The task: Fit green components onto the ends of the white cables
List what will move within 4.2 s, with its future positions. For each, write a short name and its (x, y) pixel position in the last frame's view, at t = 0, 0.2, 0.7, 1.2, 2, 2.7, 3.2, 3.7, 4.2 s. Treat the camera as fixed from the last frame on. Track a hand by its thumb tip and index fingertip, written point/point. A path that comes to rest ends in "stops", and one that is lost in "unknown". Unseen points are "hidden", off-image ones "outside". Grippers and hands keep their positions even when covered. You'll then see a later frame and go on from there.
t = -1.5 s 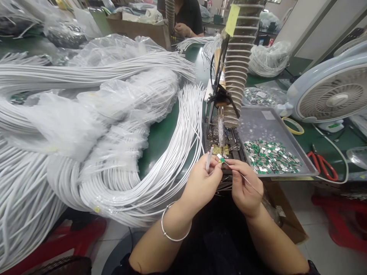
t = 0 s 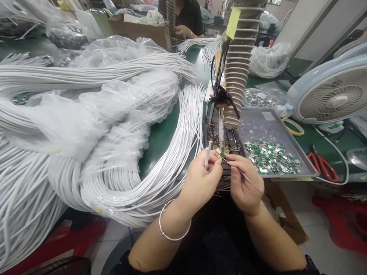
small green circuit board connector: (221, 154) (220, 158) (221, 167) hidden hidden hidden hidden hidden hidden
small green circuit board connector: hidden hidden hidden hidden hidden hidden (250, 159) (226, 163) (223, 164)
thin solder wire: (245, 176) (244, 179) (244, 186) (263, 187) (265, 167) (266, 156) (275, 164) (249, 173) (245, 176)
white cable: (213, 165) (213, 168) (217, 174) (216, 183) (213, 199) (210, 194) hidden hidden hidden
white cable: (208, 156) (207, 158) (207, 170) (201, 177) (210, 166) (215, 167) stops
left hand: (222, 161)/(219, 165) (221, 164)/(217, 168) (217, 168)/(221, 174) (214, 173)/(217, 177) (216, 167)/(216, 169) (215, 163)/(218, 171) (222, 163)/(219, 171) stops
right hand: (233, 168)/(226, 165) (233, 171)/(226, 168) (233, 179)/(226, 176) (253, 178)/(246, 171) (250, 145)/(245, 143) (251, 150)/(247, 151) (255, 156)/(250, 153) (231, 168)/(229, 163) (227, 169)/(224, 167)

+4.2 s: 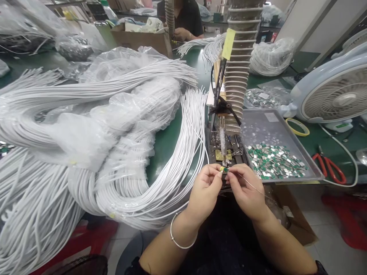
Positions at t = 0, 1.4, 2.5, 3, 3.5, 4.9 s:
small green circuit board connector: (225, 170) (227, 164) (227, 163) (226, 166) (227, 164) (228, 170)
right hand: (230, 175)/(227, 173) (235, 176)/(228, 170) (234, 176)/(227, 169) (237, 175)/(231, 172) (234, 173)/(229, 169) (238, 176)/(231, 168)

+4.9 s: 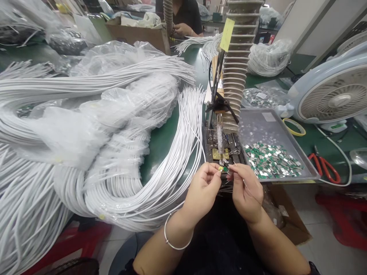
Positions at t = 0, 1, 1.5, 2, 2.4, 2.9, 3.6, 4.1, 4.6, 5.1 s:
small green circuit board connector: (225, 169) (225, 167) (223, 163) (221, 160) (221, 160) (220, 163) hidden hidden (229, 205) (233, 214)
thin solder wire: (244, 185) (248, 182) (245, 183) (243, 180) (242, 179) (241, 182) (229, 202) (236, 196) (245, 196) (261, 194)
white cable: (218, 172) (213, 179) (213, 175) (211, 172) (210, 172) (210, 176) (204, 193) (213, 196) (222, 200) (225, 206)
white cable: hidden hidden hidden hidden hidden hidden (208, 193) (218, 180) (223, 180) (221, 186)
left hand: (220, 171)/(220, 176) (223, 174)/(223, 178) (222, 169)/(221, 173) (220, 166)/(219, 171) (220, 168)/(219, 172) (219, 170)/(218, 174) (204, 164)/(204, 171) (200, 168)/(201, 173) (217, 187)/(220, 180) (222, 182)/(224, 186)
right hand: (236, 175)/(228, 168) (240, 176)/(236, 166) (234, 175)/(228, 172) (231, 172)/(225, 169) (231, 171)/(225, 168) (231, 175)/(224, 171) (210, 193)/(205, 187) (219, 189)/(216, 188) (227, 186)/(224, 187) (249, 182)/(242, 177)

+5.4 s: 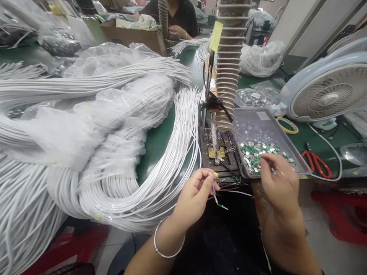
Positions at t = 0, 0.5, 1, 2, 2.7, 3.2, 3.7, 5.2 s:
small green circuit board connector: (222, 206) (217, 208) (220, 212) (213, 214) hidden hidden hidden hidden
small green circuit board connector: hidden hidden (251, 168) (223, 173) (220, 170) (219, 168) (220, 163) (219, 161)
thin solder wire: (281, 173) (276, 167) (274, 165) (246, 179) (247, 182) (242, 189) (239, 182) (237, 181)
white cable: (212, 181) (210, 179) (214, 177) (216, 177) (214, 174) (213, 172) (213, 167) (212, 165)
left hand: (214, 175)/(216, 180) (213, 174)/(214, 179) (217, 173)/(214, 177) (221, 176)/(219, 182) (217, 174)/(215, 180) (216, 171)/(214, 178) (216, 167)/(214, 172) (215, 165)/(213, 170)
right hand: (263, 161)/(259, 158) (253, 159)/(250, 159) (254, 159)/(252, 158) (228, 174)/(226, 175) (240, 182)/(236, 167) (231, 180)/(225, 177) (228, 172)/(221, 169) (226, 171)/(219, 165)

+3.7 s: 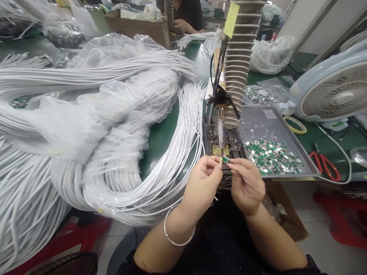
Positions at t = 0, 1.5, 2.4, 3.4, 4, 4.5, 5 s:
small green circuit board connector: (225, 160) (225, 159) (225, 166) (222, 157) (221, 155) (219, 155) (220, 158)
thin solder wire: (246, 181) (243, 179) (243, 181) (243, 177) (243, 175) (241, 175) (240, 178)
white cable: (218, 164) (218, 163) (214, 176) (213, 167) (212, 166) (211, 165) (212, 169)
left hand: (221, 165)/(220, 170) (220, 162)/(218, 168) (225, 171)/(225, 175) (220, 164)/(218, 168) (220, 162)/(219, 165) (220, 162)/(218, 166) (220, 166)/(218, 169)

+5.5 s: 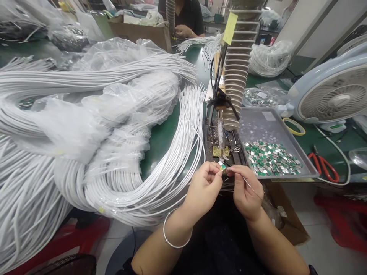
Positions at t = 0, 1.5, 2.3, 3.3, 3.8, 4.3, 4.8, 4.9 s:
thin solder wire: (247, 183) (280, 204) (238, 211) (241, 208) (242, 206) (243, 208) (246, 212) (247, 213)
white cable: (217, 175) (233, 225) hidden hidden hidden hidden hidden hidden
bunch of white cables: (184, 144) (184, 144) (185, 144) (184, 141) (187, 146) (194, 151) (199, 165) (201, 170)
left hand: (223, 172)/(221, 176) (207, 182)/(209, 174) (185, 159)/(186, 156) (180, 158)/(181, 155) (192, 165)/(190, 160) (197, 162)/(192, 161) (199, 176)/(196, 182) (200, 181)/(197, 185)
right hand: (236, 175)/(229, 171) (263, 195)/(258, 193) (250, 217)/(249, 222) unknown

